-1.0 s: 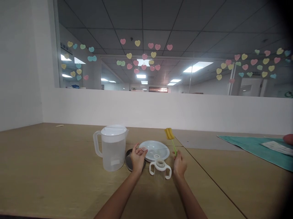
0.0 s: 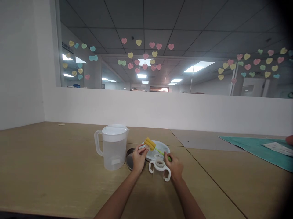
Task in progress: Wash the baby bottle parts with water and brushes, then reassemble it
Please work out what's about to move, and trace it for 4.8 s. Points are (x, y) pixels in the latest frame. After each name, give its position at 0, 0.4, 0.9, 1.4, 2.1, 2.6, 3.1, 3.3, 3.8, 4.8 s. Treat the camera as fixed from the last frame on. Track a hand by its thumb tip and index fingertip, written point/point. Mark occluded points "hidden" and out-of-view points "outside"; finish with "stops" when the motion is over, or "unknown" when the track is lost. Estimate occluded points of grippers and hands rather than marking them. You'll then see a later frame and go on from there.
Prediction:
yellow sponge brush with green handle: (157, 150) (158, 153) (158, 155) (160, 150) (166, 147) (165, 148) (165, 147) (165, 147) (165, 147) (158, 153)
clear silicone nipple: (143, 147) (143, 145) (141, 144) (135, 143) (136, 153) (135, 153) (134, 153) (134, 153) (134, 153) hidden
clear plastic bottle cap: hidden hidden (150, 149) (150, 149) (150, 149) (150, 149) (152, 148) (154, 148) (153, 149) (144, 144)
left hand: (148, 149)/(144, 145) (146, 147)/(142, 143) (143, 146)/(139, 144) (138, 144)/(132, 140) (134, 151)/(137, 151) (136, 153)/(137, 153) (153, 151)/(154, 149) (157, 150)/(157, 148) (155, 151)/(155, 149) (143, 143)/(143, 140)

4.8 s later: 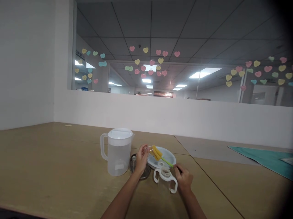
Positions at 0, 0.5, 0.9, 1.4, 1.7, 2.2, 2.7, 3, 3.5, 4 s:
yellow sponge brush with green handle: (163, 160) (164, 161) (164, 159) (167, 155) (166, 156) (166, 156) (166, 156) (166, 156) (173, 152) (176, 152)
clear plastic bottle cap: (149, 150) (152, 153) (144, 149) (138, 154) stops
left hand: (149, 148)/(149, 146) (156, 155)/(153, 145) (146, 150)/(144, 144) (137, 158)/(139, 149) (136, 161)/(139, 151) (140, 160)/(141, 155) (142, 163)/(143, 162) (143, 163)/(143, 162) (156, 153)/(159, 151) (162, 168)/(162, 164)
right hand: (175, 165)/(173, 168) (175, 165)/(173, 169) (175, 165)/(174, 167) (177, 164)/(176, 165) (177, 164)/(175, 165) (176, 164)/(175, 165) (176, 163)/(174, 165) (176, 163)/(174, 164) (183, 162)/(180, 163) (184, 162)/(181, 163)

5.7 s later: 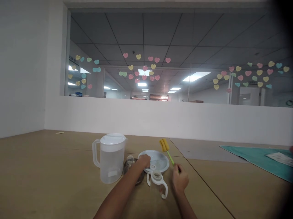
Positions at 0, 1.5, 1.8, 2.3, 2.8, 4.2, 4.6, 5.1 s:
yellow sponge brush with green handle: (168, 154) (170, 154) (165, 158) (163, 163) (161, 162) (161, 164) (161, 164) (164, 163)
thin straw with white weight: hidden (157, 160) (149, 155) (144, 163) (135, 162) hidden hidden hidden
right hand: (176, 165)/(174, 165) (178, 164)/(175, 165) (175, 166)/(173, 167) (173, 168)/(173, 171) (173, 166)/(172, 168) (174, 166)/(173, 169) (174, 166)/(172, 169) (173, 163)/(176, 171)

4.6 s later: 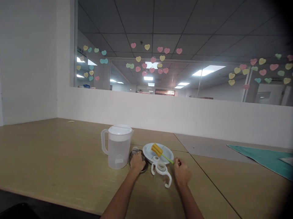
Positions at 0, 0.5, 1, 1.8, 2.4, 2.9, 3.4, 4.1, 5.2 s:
white screw collar ring: (156, 159) (156, 159) (157, 159) (158, 159) (157, 158) (157, 157) (158, 158) (158, 158) (156, 150)
left hand: (142, 161)/(142, 155) (141, 155)/(142, 151) (154, 157)/(156, 159) (160, 159)/(160, 162) (159, 159)/(157, 157) (159, 159)/(157, 162) unknown
right hand: (177, 159)/(176, 162) (176, 156)/(179, 163) (171, 156)/(175, 164) (179, 154)/(179, 163) (178, 154)/(178, 164) (178, 156)/(178, 163) (179, 156)/(178, 163) (181, 158)/(178, 162) (181, 158)/(178, 163)

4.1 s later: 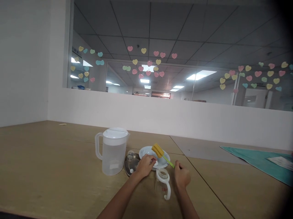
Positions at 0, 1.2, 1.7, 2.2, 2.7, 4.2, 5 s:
yellow sponge brush with green handle: (165, 158) (165, 158) (161, 165) (161, 165) (163, 160) stops
white screw collar ring: (155, 162) (153, 154) (152, 156) (144, 157) (138, 159) (139, 161) (139, 164)
left hand: (155, 160)/(157, 161) (155, 156)/(154, 152) (153, 159)/(154, 150) (146, 158)/(146, 152) (139, 159)/(141, 155) (140, 162)/(139, 161) (144, 167)/(140, 162)

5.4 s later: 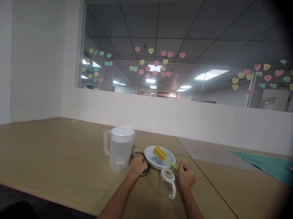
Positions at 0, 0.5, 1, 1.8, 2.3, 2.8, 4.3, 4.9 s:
yellow sponge brush with green handle: (167, 160) (167, 160) (172, 159) (171, 159) (176, 158) (172, 162) (163, 162) (180, 160)
clear baby bottle with white handles: (167, 181) (167, 181) (172, 184) (174, 187) (177, 190) (152, 159) (149, 157) (153, 161)
left hand: (144, 160)/(144, 160) (146, 156)/(147, 154) (177, 199)/(175, 184) (180, 201)/(171, 167) (180, 207)/(175, 177) (157, 161)/(152, 150) (154, 161)/(161, 158) (157, 166)/(153, 154)
right hand: (182, 163)/(179, 168) (182, 163)/(179, 168) (185, 164)/(181, 168) (184, 164)/(180, 168) (187, 165)/(184, 168) (183, 160)/(183, 170) (179, 162)/(178, 170) (184, 165)/(185, 168)

